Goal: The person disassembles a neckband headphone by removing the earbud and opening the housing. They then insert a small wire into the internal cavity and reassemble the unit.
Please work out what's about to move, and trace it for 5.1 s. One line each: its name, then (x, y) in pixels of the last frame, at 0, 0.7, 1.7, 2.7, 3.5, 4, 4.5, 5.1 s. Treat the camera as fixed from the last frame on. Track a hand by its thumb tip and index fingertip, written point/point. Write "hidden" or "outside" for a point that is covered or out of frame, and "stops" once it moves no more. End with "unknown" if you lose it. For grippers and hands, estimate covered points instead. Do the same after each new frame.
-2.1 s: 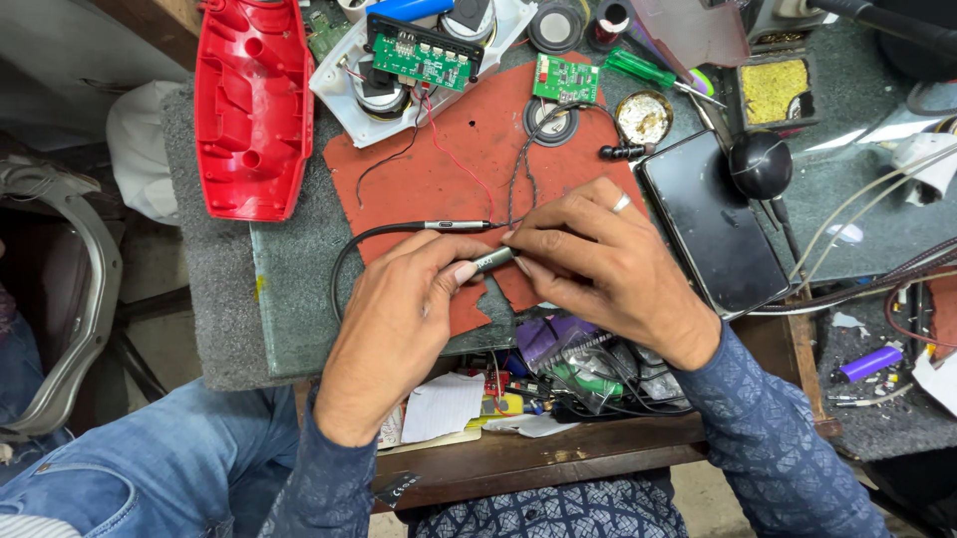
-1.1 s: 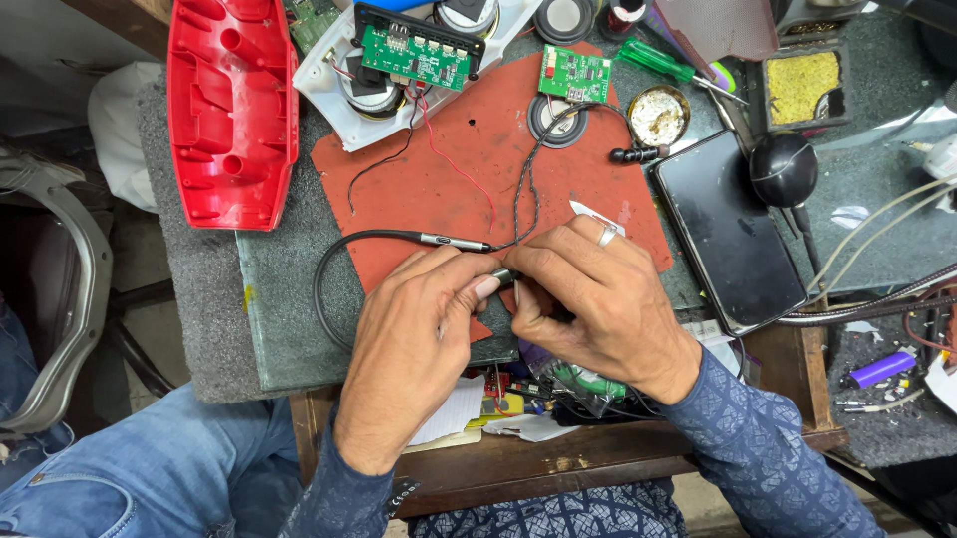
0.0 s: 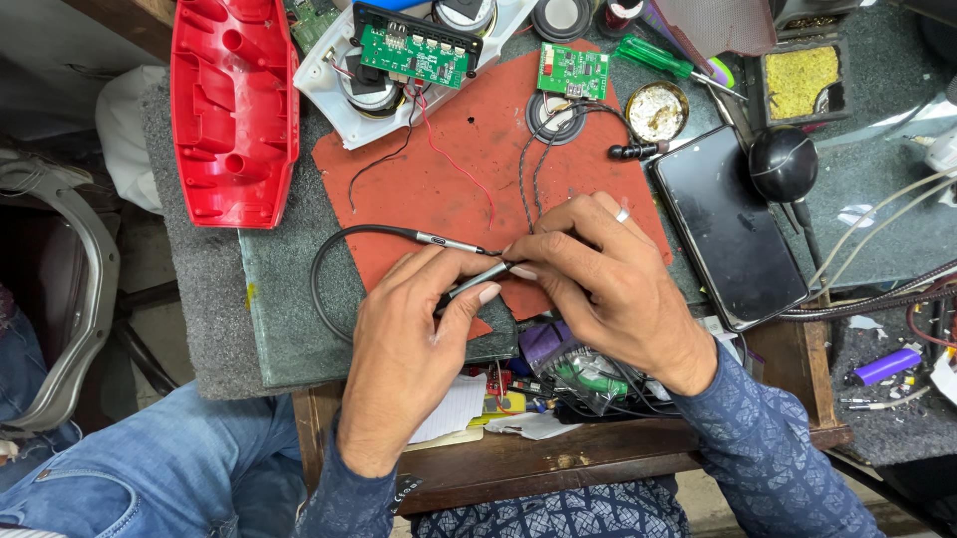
black neckband headphone: (419, 236) (418, 235) (425, 223) (425, 224) (426, 224) (424, 224) (438, 212) (438, 209)
silver housing sleeve: (477, 279) (477, 276) (475, 282) (473, 293) (453, 297) (461, 286) (483, 264) (491, 291)
left hand: (490, 285)/(488, 266) (482, 283)/(487, 258) (502, 275)/(488, 265) (505, 292)/(499, 274) (488, 286)/(480, 274) (487, 289)/(487, 260) (457, 296)/(449, 271) (455, 308)/(464, 283)
right hand: (536, 271)/(517, 251) (541, 260)/(529, 244) (534, 268)/(534, 249) (525, 289)/(523, 266) (582, 228)/(590, 217) (532, 271)/(526, 242) (543, 251)/(542, 234) (508, 298)/(495, 277)

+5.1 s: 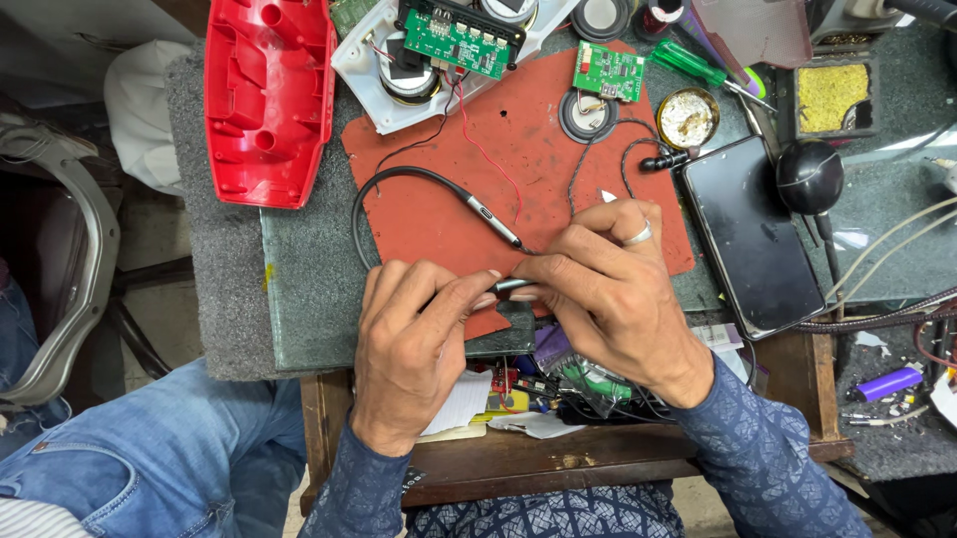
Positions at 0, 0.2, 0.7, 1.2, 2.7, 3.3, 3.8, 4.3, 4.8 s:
black neckband headphone: (468, 199) (469, 199) (469, 201) (479, 203) (474, 225) (470, 203) (470, 210) (454, 202) (454, 201)
silver housing sleeve: (516, 284) (520, 283) (528, 281) (606, 247) (569, 244) (569, 244) (569, 244) hidden hidden
small metal blade: (607, 196) (607, 196) (607, 196) (607, 196) (607, 196) (609, 217) (699, 177) (491, 183) (513, 210)
left hand: (478, 299)/(490, 274) (482, 298)/(495, 271) (467, 298)/(494, 273) (458, 290)/(468, 267) (461, 238)/(461, 212) (464, 223)/(452, 200) (452, 233)/(451, 209) (424, 249)/(440, 205) (437, 271)/(441, 214)
right hand: (531, 293)/(522, 270) (527, 293)/(527, 274) (536, 291)/(538, 274) (617, 251)/(606, 237) (617, 212)/(638, 195) (635, 232)/(649, 222) (712, 201)/(713, 187) (504, 198)/(515, 187) (519, 223)/(527, 208)

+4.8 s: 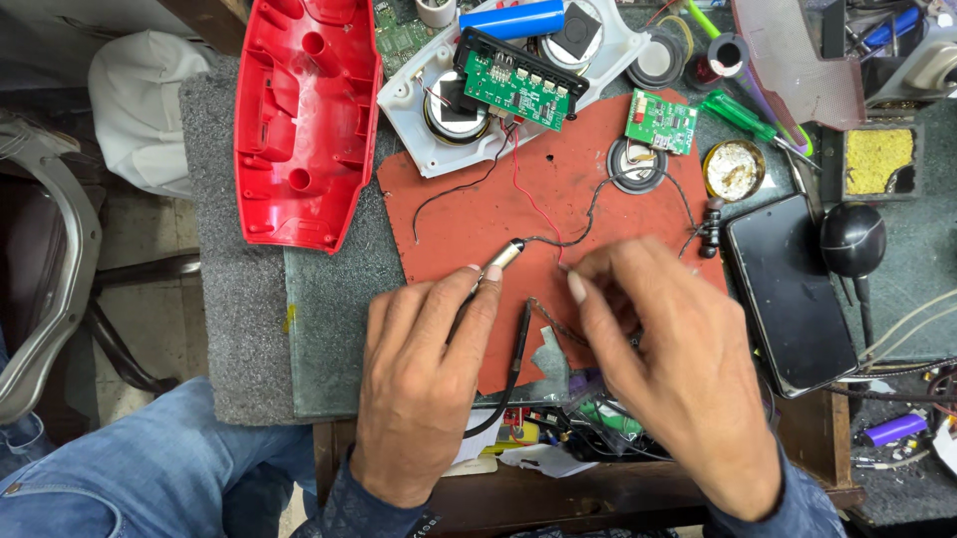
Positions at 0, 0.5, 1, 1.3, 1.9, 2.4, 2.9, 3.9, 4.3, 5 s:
black neckband headphone: (504, 257) (502, 256) (502, 257) (501, 258) (501, 258) (501, 259) (499, 263) (500, 266) (500, 269) (502, 282)
small metal blade: (564, 269) (532, 253) (528, 253) (528, 254) (527, 253) hidden hidden hidden hidden (563, 266)
left hand: (481, 329)/(490, 271) (488, 333)/(490, 275) (489, 330)/(490, 279) (488, 326)/(491, 275) (488, 327)/(493, 274) (490, 334)/(494, 281) (490, 338)/(495, 281) (501, 347)/(502, 301) (494, 336)/(492, 294) (472, 308)/(470, 296)
right hand: (576, 288)/(585, 272) (541, 266)/(543, 245) (543, 267)/(538, 243) (542, 268)/(536, 244) (548, 271)/(538, 254) (544, 274)/(536, 261) (541, 266)/(536, 259) (530, 295)/(522, 268) (539, 304)/(523, 273) (576, 282)/(578, 255)

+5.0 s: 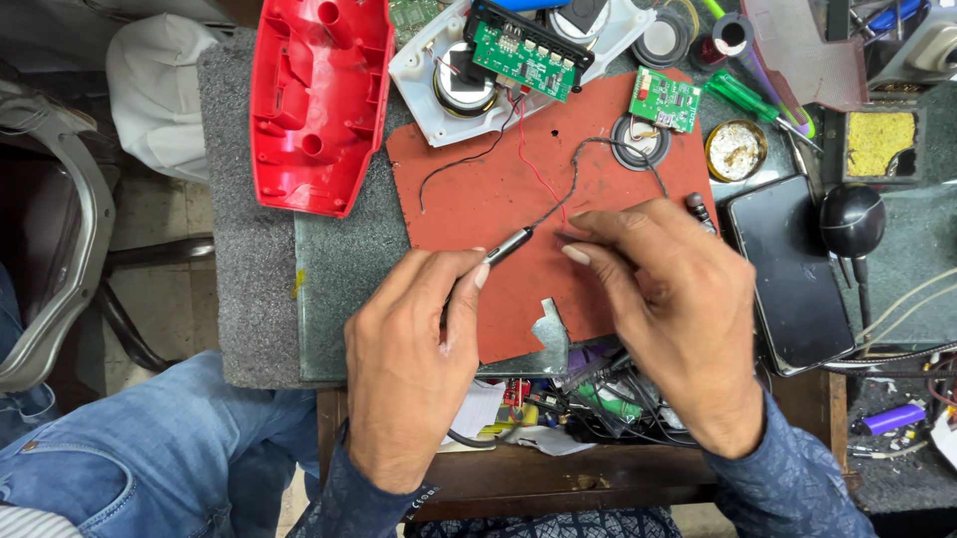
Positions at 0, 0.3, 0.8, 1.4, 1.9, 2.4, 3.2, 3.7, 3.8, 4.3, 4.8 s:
small metal blade: (565, 235) (549, 244) (538, 229) (533, 231) (537, 237) hidden hidden hidden hidden hidden hidden
left hand: (475, 271)/(474, 260) (483, 266)/(470, 265) (487, 268)/(470, 263) (493, 280)/(464, 270) (478, 282)/(486, 233) (481, 270)/(496, 232) (475, 281)/(493, 235) (467, 276)/(491, 242) (467, 274)/(491, 243) (474, 271)/(492, 245) (475, 278)/(493, 245)
right hand: (577, 248)/(580, 221) (572, 257)/(561, 234) (557, 239)/(552, 221) (549, 243)/(547, 226) (555, 248)/(554, 232) (559, 245)/(545, 230) (569, 264)/(541, 243) (551, 276)/(541, 256) (548, 278)/(539, 257) (569, 255)/(542, 242) (565, 225)/(539, 227)

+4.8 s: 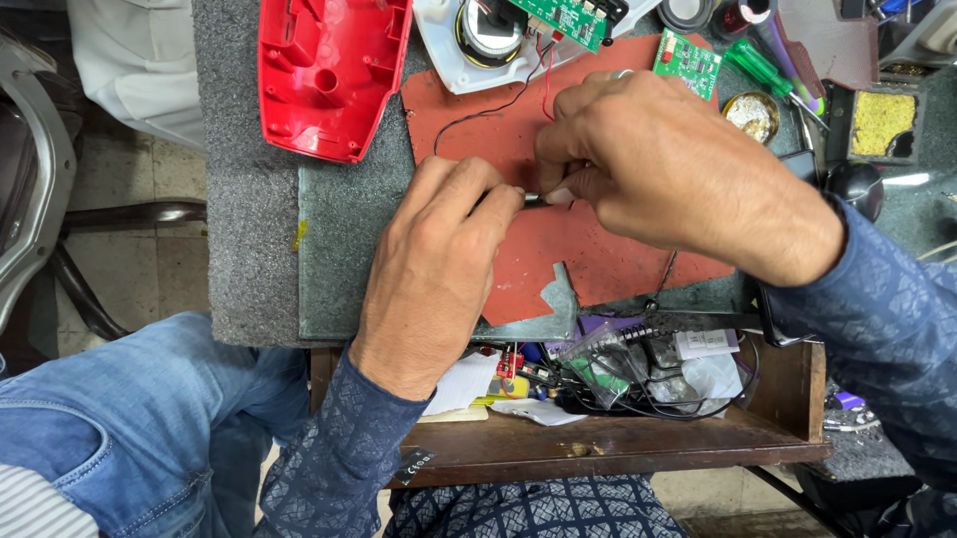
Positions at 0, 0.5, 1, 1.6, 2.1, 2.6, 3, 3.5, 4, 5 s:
black neckband headphone: (532, 199) (532, 201) (535, 203) (536, 198) (533, 199) (533, 201) (532, 202) (530, 204) (538, 203) (532, 219)
left hand: (492, 232)/(514, 197) (502, 223)/(510, 204) (511, 231)/(516, 209) (526, 224)/(521, 199) (516, 227)/(517, 201) (522, 226)/(519, 200) (524, 229)/(519, 200) (510, 231)/(515, 207) (524, 227)/(520, 194) (500, 246)/(493, 231)
right hand: (586, 182)/(559, 182) (573, 194)/(555, 184) (586, 176)/(562, 177) (568, 198)/(566, 181) (583, 200)/(564, 188) (558, 199)/(560, 190) (556, 199)/(557, 187) (575, 210)/(550, 186) (605, 182)/(614, 165) (602, 236)/(584, 221)

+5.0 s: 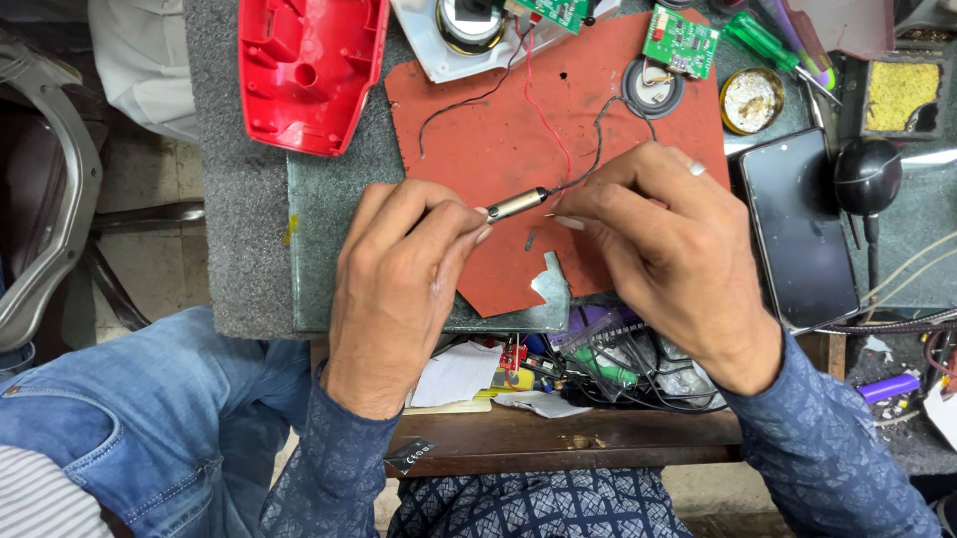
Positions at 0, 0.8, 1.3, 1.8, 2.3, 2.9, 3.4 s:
black neckband headphone: (513, 205) (485, 216) (485, 213) (503, 204) (501, 201) (490, 206) (500, 203)
right hand: (588, 221)/(566, 205) (556, 223)/(516, 201) (536, 250)/(512, 225) (537, 244)/(520, 231) (530, 233)/(509, 215) (538, 257)/(510, 237) (524, 247)/(511, 227)

